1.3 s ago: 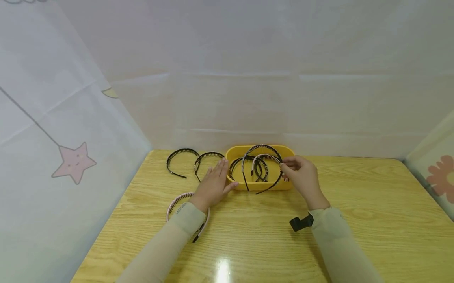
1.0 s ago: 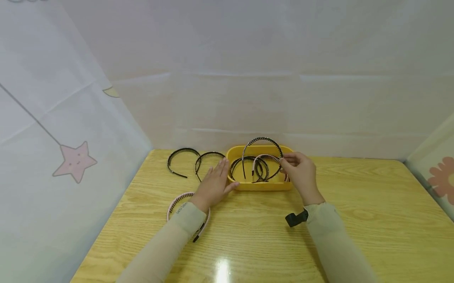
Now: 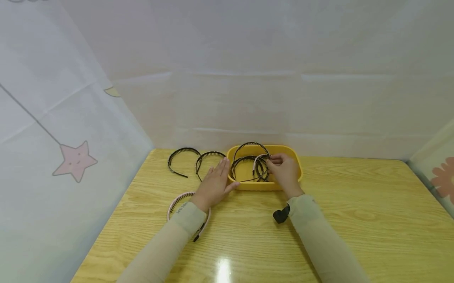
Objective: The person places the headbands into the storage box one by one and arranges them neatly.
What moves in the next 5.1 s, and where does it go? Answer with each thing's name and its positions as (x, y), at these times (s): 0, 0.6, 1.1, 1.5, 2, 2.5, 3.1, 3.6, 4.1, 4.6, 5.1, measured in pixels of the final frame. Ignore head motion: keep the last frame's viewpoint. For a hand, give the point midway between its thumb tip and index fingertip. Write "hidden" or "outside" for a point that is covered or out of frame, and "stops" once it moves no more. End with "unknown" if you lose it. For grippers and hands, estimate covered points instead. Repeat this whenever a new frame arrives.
right hand: (262, 160) (260, 162) (263, 161) (275, 162) (290, 163) (289, 168) (288, 168) unknown

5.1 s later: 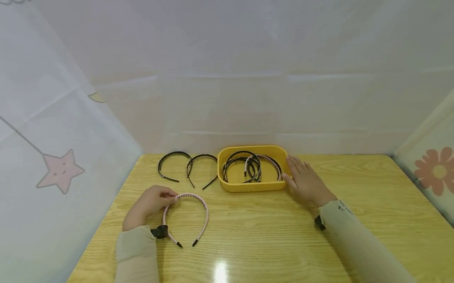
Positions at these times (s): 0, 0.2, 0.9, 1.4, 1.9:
pink toothed headband: (186, 219) (192, 214) (210, 199) (219, 187) hidden
left hand: (173, 199) (177, 195) (188, 186) (194, 178) unknown

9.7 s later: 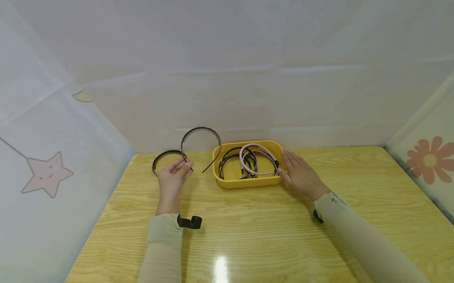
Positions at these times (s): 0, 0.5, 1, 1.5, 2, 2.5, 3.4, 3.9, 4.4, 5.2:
black toothed headband: (201, 149) (216, 153) (227, 155) (233, 153) (239, 158) stops
left hand: (181, 160) (196, 162) (206, 164) (212, 162) (216, 161) (217, 163) (186, 159) (163, 164) (154, 171) (156, 174)

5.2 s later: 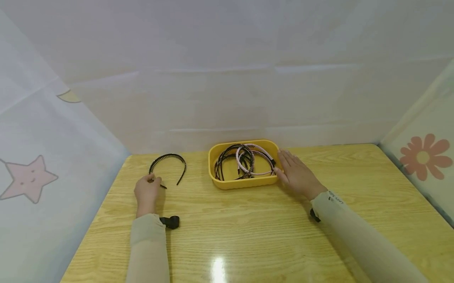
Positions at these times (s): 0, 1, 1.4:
black toothed headband: (168, 170) (181, 178) hidden

